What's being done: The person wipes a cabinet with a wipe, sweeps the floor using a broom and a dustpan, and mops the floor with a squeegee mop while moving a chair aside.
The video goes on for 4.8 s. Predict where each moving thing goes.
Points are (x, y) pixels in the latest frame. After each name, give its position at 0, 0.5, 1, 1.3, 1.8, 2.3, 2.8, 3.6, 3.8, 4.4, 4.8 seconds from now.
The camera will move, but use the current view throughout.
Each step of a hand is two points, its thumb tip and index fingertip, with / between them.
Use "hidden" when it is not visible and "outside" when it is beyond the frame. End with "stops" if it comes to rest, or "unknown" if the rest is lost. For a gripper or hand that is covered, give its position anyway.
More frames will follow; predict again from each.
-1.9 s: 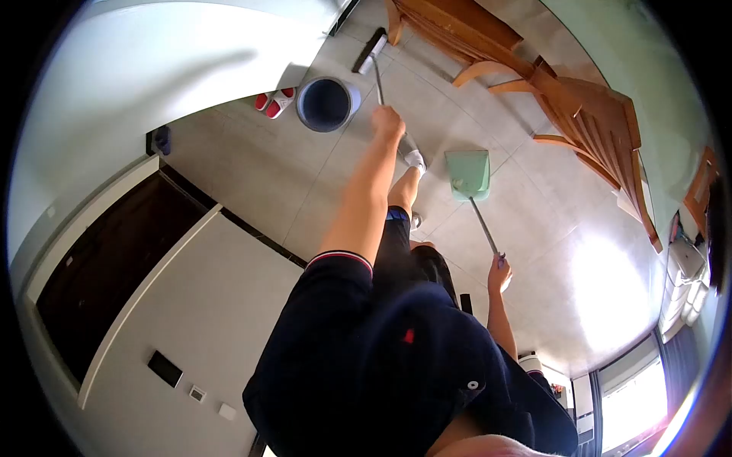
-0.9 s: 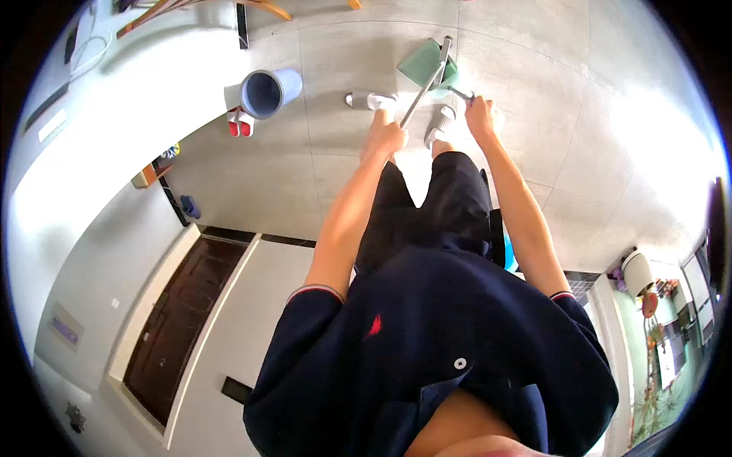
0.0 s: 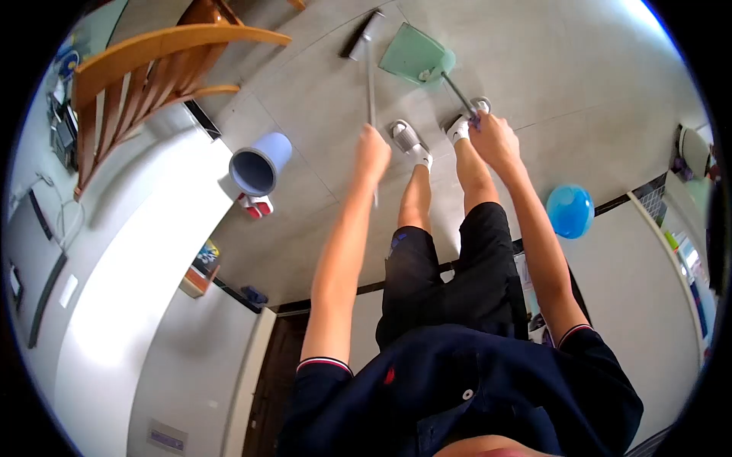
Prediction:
broom with a grey handle: (371, 82) (419, 37) outside outside (530, 137) (544, 43) hidden hidden hidden (596, 6) (489, 72)
green long-handled dustpan: (421, 61) (510, 111) (566, 113) (559, 110) (553, 120) (589, 117) outside hidden hidden outside (541, 11)
left hand: (376, 139)/(372, 135) (398, 90)/(386, 86) outside (464, 21)/(458, 20) (479, 178)/(470, 175) (499, 124)/(482, 119) unknown
right hand: (473, 123)/(479, 124) (545, 191)/(547, 189) (581, 183)/(583, 181) (586, 178)/(588, 174) (570, 194)/(569, 199) (579, 238)/(573, 250) (652, 84)/(651, 95) unknown

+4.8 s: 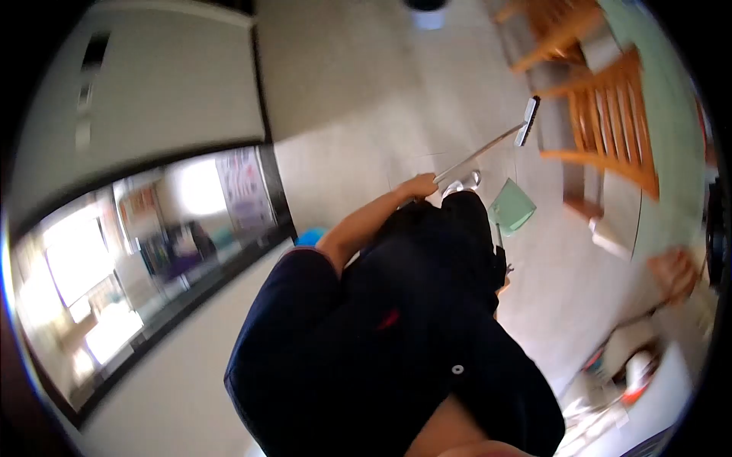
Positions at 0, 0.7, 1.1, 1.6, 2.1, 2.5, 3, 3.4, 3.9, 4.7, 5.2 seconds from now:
broom with a grey handle: (492, 144) (381, 42) outside (451, 2) (362, 71) (353, 137) (403, 127) (493, 177) (434, 219) (460, 266) (510, 294)
green long-handled dustpan: (510, 211) (457, 50) (468, 33) (465, 32) (445, 33) (413, 55) (464, 139) (497, 166) (499, 186) (537, 282) (540, 306)
left hand: (436, 186)/(434, 185) (368, 77)/(368, 83) (444, 1)/(443, 3) (446, 22)/(441, 24) (351, 103)/(349, 95) (386, 149)/(385, 149) (436, 147)/(437, 145) (500, 204)/(500, 201) (446, 261)/(438, 253) (472, 286)/(469, 290) (505, 314)/(501, 311)
right hand: (502, 260)/(499, 264) (502, 88)/(501, 104) (495, 91)/(492, 107) (510, 70)/(512, 83) (504, 60)/(514, 73) (480, 73)/(496, 82) (523, 149)/(531, 152) (541, 186)/(548, 190) (544, 208)/(553, 213) (541, 327)/(538, 332) (540, 340)/(541, 341)

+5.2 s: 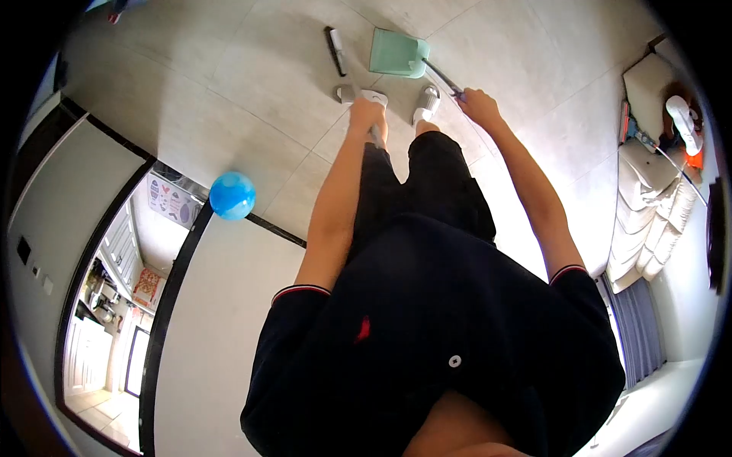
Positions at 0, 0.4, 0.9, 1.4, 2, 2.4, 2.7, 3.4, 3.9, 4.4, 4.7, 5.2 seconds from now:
broom with a grey handle: (349, 75) (415, 82) (439, 98) (424, 92) (462, 110) (529, 131) (583, 147) (645, 148) (647, 147) (646, 153) stops
green long-handled dustpan: (401, 55) (398, 56) (400, 55) (389, 46) (428, 68) (476, 70) (540, 84) (597, 99) (604, 103) stops
teal and orange squeegee mop: (661, 152) (661, 152) (661, 152) (661, 152) (661, 152) (661, 152) (661, 152) (661, 152) (661, 152) (661, 152) (683, 185) (645, 189)
left hand: (368, 103)/(366, 104) (437, 121)/(431, 123) (465, 145)/(460, 149) (434, 156)/(436, 160) (477, 166)/(470, 170) (548, 193)/(541, 191) (603, 196)/(594, 189) (663, 126)/(658, 123) (646, 151)/(640, 149) (660, 149)/(654, 146) (653, 167)/(649, 165) (637, 185)/(633, 182)
right hand: (456, 98)/(468, 101) (449, 97)/(458, 99) (461, 120)/(454, 98) (442, 132)/(429, 108) (474, 149)/(469, 129) (540, 170)/(548, 156) (594, 185)/(604, 176) (661, 168)/(663, 164) (661, 171)/(663, 164) (697, 192)/(697, 188) (684, 206)/(684, 204) (648, 214)/(646, 216)

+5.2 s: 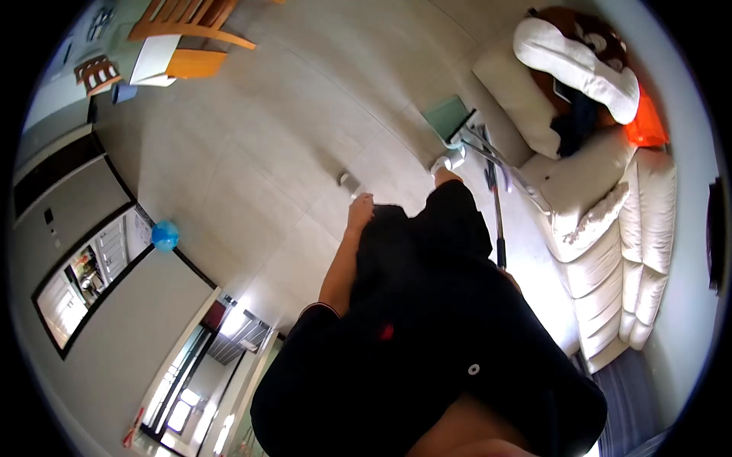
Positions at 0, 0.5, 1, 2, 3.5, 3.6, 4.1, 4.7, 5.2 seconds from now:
teal and orange squeegee mop: (498, 211) (359, 202) (228, 201) (138, 192) (104, 138) (106, 137) (101, 126) (100, 114) (96, 134)
left hand: (371, 198)/(373, 197) (262, 243)/(269, 241) (205, 244)/(209, 239) (142, 251)/(146, 253) (92, 186)/(95, 187) (93, 185)/(95, 186) (88, 172)/(90, 173) (81, 158)/(83, 159) (78, 174)/(81, 172)
right hand: (498, 250)/(492, 254) (377, 244)/(386, 253) (239, 218)/(248, 225) (153, 215)/(153, 218) (110, 159)/(110, 161) (113, 159)/(114, 161) (103, 145)/(105, 146) (102, 132)/(104, 133) (98, 148)/(98, 152)

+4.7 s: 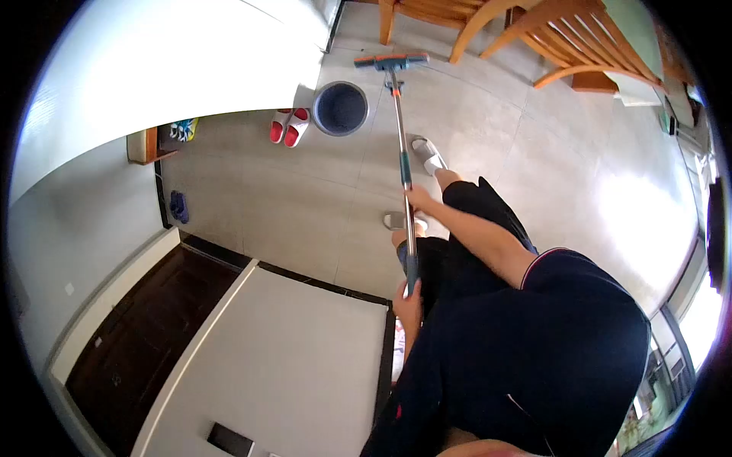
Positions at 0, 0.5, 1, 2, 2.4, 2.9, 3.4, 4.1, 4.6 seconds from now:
teal and orange squeegee mop: (401, 139) (400, 197) (465, 160) (520, 194) (479, 251) (579, 193) (608, 207) (618, 178) (619, 164)
wooden slat-back chair: (566, 40) (566, 40) (566, 40) (566, 40) (566, 40) (566, 40) (566, 40) (545, 29) (524, 39)
left hand: (418, 282)/(410, 282) (389, 327)/(382, 319) (435, 292)/(428, 285) (486, 310)/(480, 312) (419, 362)/(415, 356) (549, 289)/(542, 282) (593, 294)/(589, 294) (560, 35)/(558, 37) (546, 52)/(546, 56)
right hand: (403, 191)/(405, 193) (389, 239)/(389, 249) (440, 200)/(435, 209) (488, 224)/(482, 230) (440, 296)/(432, 304) (555, 219)/(550, 225) (600, 240)/(595, 246) (626, 224)/(620, 230) (633, 223)/(636, 229)

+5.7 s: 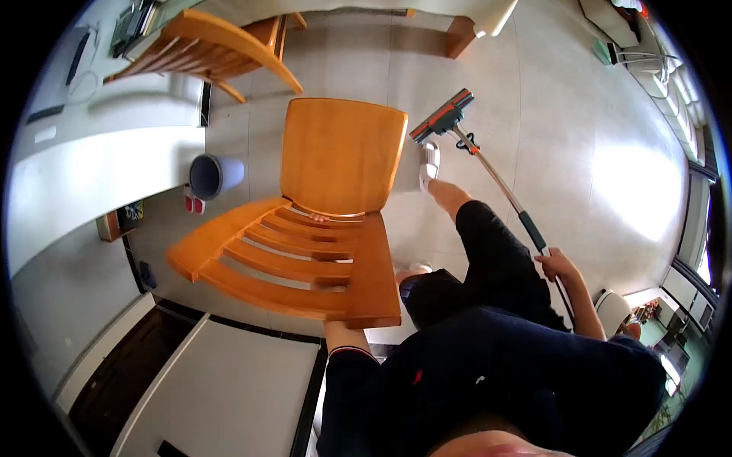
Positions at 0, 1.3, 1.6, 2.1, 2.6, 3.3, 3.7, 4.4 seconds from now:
teal and orange squeegee mop: (500, 183) (485, 246) (479, 173) (426, 143) (409, 210) (365, 61) (377, 87) (363, 46)
wooden slat-back chair: (326, 217) (333, 311) stops
left hand: (315, 308)/(325, 297) (421, 335)/(420, 333) (471, 276)/(469, 275) (482, 269)/(470, 263) (453, 353)/(443, 347) (407, 128)/(403, 129) (421, 183)/(416, 180) (415, 102)/(417, 110)
right hand: (536, 254)/(546, 258) (522, 298)/(534, 303) (514, 220)/(522, 235) (451, 188)/(445, 201) (433, 251)/(432, 271) (386, 50)/(390, 64) (406, 98)/(411, 101) (381, 43)/(389, 48)

